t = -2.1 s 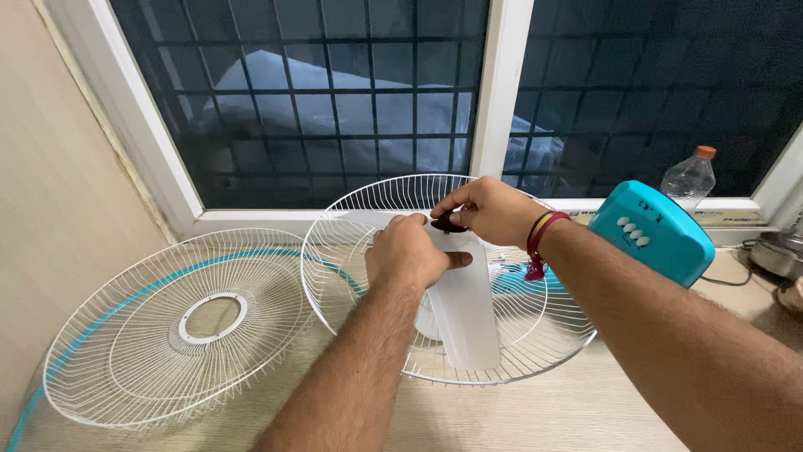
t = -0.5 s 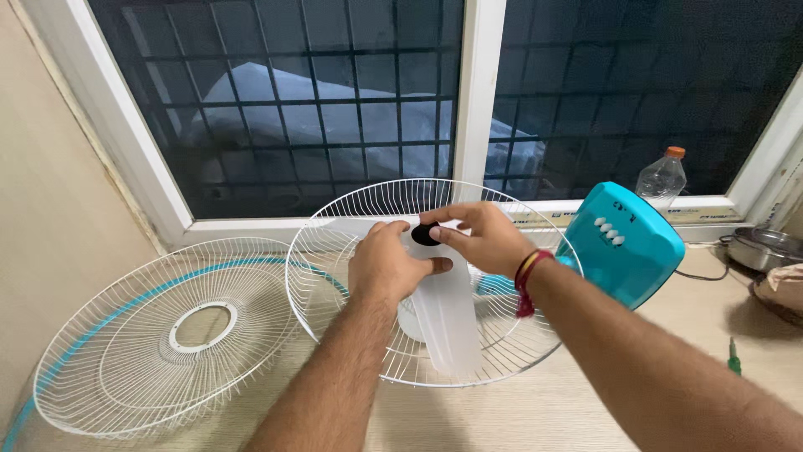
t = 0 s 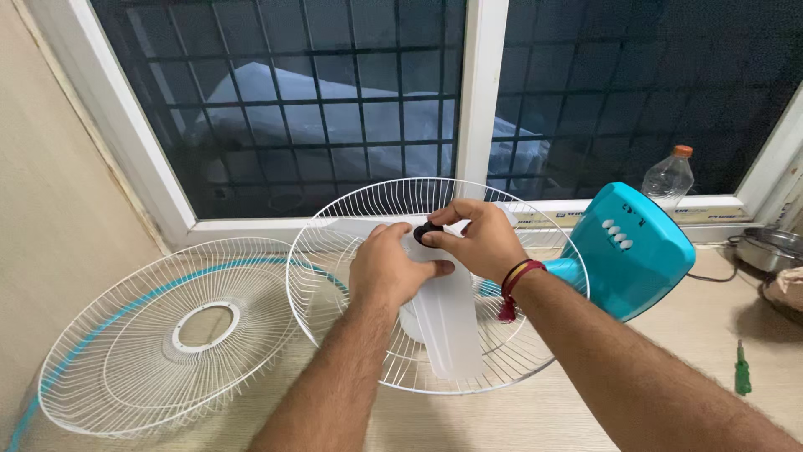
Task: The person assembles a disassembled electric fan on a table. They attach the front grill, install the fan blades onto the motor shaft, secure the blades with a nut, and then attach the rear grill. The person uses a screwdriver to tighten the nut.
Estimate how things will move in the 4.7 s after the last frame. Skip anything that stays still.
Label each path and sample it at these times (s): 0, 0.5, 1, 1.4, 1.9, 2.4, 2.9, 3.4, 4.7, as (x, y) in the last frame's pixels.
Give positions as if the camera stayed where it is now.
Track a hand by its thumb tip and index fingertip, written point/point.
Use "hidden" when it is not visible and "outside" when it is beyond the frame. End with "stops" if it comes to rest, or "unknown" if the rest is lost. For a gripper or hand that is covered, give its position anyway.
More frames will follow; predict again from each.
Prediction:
left hand: (453, 273)/(405, 232) (450, 274)/(410, 235) (452, 278)/(419, 226) (435, 269)/(415, 227) (427, 269)/(416, 227) (433, 273)/(420, 234) (435, 275)/(417, 236) (424, 270)/(422, 228) (433, 270)/(418, 236)
right hand: (427, 241)/(435, 229) (425, 242)/(429, 231) (424, 235)/(434, 233) (422, 234)/(432, 226) (428, 238)/(430, 220) (420, 238)/(444, 214) stops

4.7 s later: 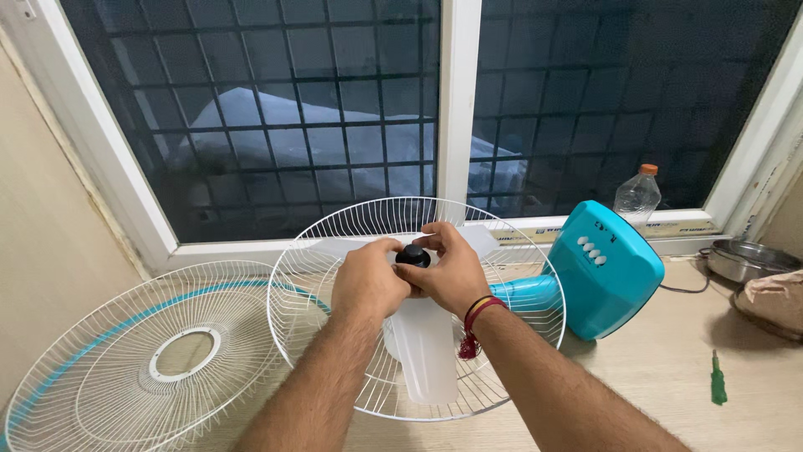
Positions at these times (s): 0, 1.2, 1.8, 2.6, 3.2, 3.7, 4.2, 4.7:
left hand: (413, 289)/(398, 255) (403, 286)/(398, 251) (399, 286)/(385, 257) (416, 293)/(390, 269) (434, 301)/(388, 238) (429, 300)/(398, 243) (430, 297)/(387, 250) (422, 301)/(391, 250)
right hand: (398, 271)/(426, 231) (397, 272)/(424, 234) (397, 271)/(425, 233) (398, 268)/(413, 240) (421, 248)/(422, 231) (417, 263)/(433, 232) (410, 252)/(426, 255) (412, 270)/(402, 257)

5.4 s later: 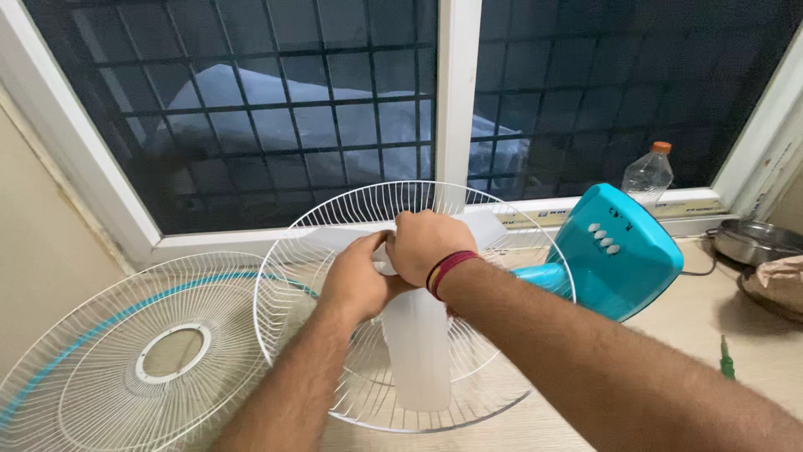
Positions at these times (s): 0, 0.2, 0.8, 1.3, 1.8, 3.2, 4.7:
teal table fan with white blades and wire guard: (447, 308) (449, 308) (448, 299) (451, 301) (453, 304) (448, 298) (459, 294)
black blade cap nut: (407, 248) (407, 246) (407, 242) hidden hidden hidden (446, 256)
left hand: (426, 286)/(391, 233) (426, 289)/(397, 241) (429, 292)/(394, 241) (432, 294)/(397, 245) (433, 296)/(401, 243) (432, 294)/(400, 251) (311, 305)/(311, 284)
right hand: (390, 238)/(410, 243) (392, 236)/(408, 241) (397, 250)/(404, 242) (399, 242)/(407, 244) (404, 240)/(415, 243) (394, 247)/(396, 245) (563, 290)/(552, 279)

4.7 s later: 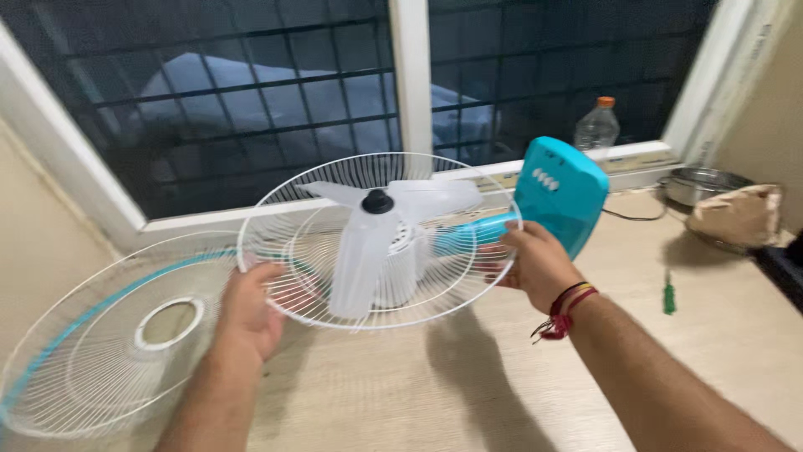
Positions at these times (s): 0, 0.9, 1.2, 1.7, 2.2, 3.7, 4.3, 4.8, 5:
teal table fan with white blades and wire guard: (414, 245) (415, 236) (418, 235) (449, 232) (462, 228) stops
teal plastic grill rim ring: (142, 281) (142, 281) (142, 281) (142, 281) (142, 281) (142, 281) (68, 316) (55, 331) (60, 330)
left hand: (280, 264)/(280, 248) (293, 268)/(281, 242) (295, 272)/(286, 252) (331, 287)/(315, 260) (344, 294)/(334, 291) (247, 369)/(245, 370) (244, 372)/(250, 366) (244, 368)/(249, 353) (246, 363)/(254, 349)
right hand: (504, 234)/(498, 227) (516, 241)/(510, 228) (522, 242)/(515, 228) (541, 258)/(553, 251) (549, 264)/(568, 251) (302, 379)/(298, 339) (276, 334)/(303, 301) (292, 363)/(282, 324) (299, 364)/(279, 337)

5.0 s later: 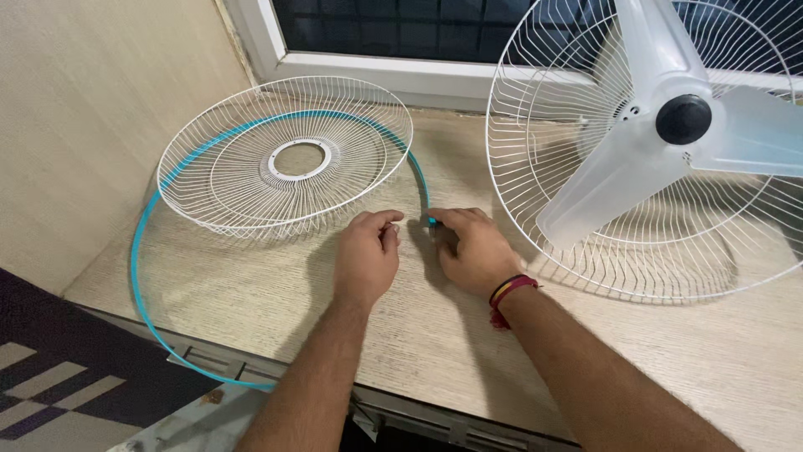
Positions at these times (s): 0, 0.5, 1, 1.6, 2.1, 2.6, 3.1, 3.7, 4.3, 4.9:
teal table fan with white blades and wire guard: (681, 146) (681, 146) (681, 146) (681, 146) (681, 146) (681, 136) (679, 137) (705, 142) stops
teal plastic grill rim ring: (228, 133) (237, 135) (245, 132) stops
green screwdriver: outside outside outside outside outside outside outside outside (646, 299) (617, 330)
left hand: (393, 226)/(401, 216) (426, 233)/(424, 230) (427, 235)/(423, 232) (416, 224)/(420, 219) (495, 263)/(489, 261) (558, 246)/(528, 266) (536, 226)/(518, 263) (538, 236)/(527, 259) (488, 230)/(490, 229) (447, 238)/(455, 220)
right hand: (446, 246)/(429, 211) (454, 245)/(455, 204) (445, 241)/(442, 231) (472, 255)/(465, 240) (532, 277)/(524, 268) outside outside (746, 309)/(757, 307) (635, 331)/(642, 329) (646, 332)/(621, 319)

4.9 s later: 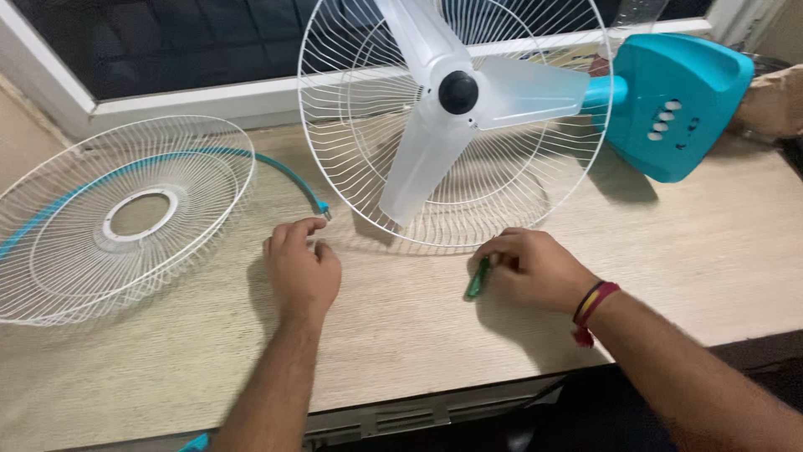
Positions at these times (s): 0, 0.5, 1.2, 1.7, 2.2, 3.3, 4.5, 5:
teal table fan with white blades and wire guard: (483, 107) (483, 107) (494, 111) (522, 112) (513, 119) stops
green screwdriver: (478, 279) (381, 266) (435, 262) (429, 263) (335, 241) (350, 207) (354, 220) (354, 220)
tiny metal nut: (301, 250) (301, 250) (301, 250) (301, 250) (301, 250) (285, 254) (279, 228) (285, 221)
left hand: (319, 245)/(322, 226) (293, 253)/(300, 221) (342, 184)/(336, 166) (381, 194)/(373, 179) (274, 256)/(280, 238) (286, 255)/(289, 256) (279, 230)/(277, 225) (282, 229)/(278, 229)
right hand: (494, 273)/(477, 269) (393, 275)/(400, 270) (456, 274)/(439, 259) (450, 275)/(442, 261) (358, 249)/(344, 229) (360, 236)/(359, 215) (319, 219)/(305, 206) (299, 231)/(286, 216)

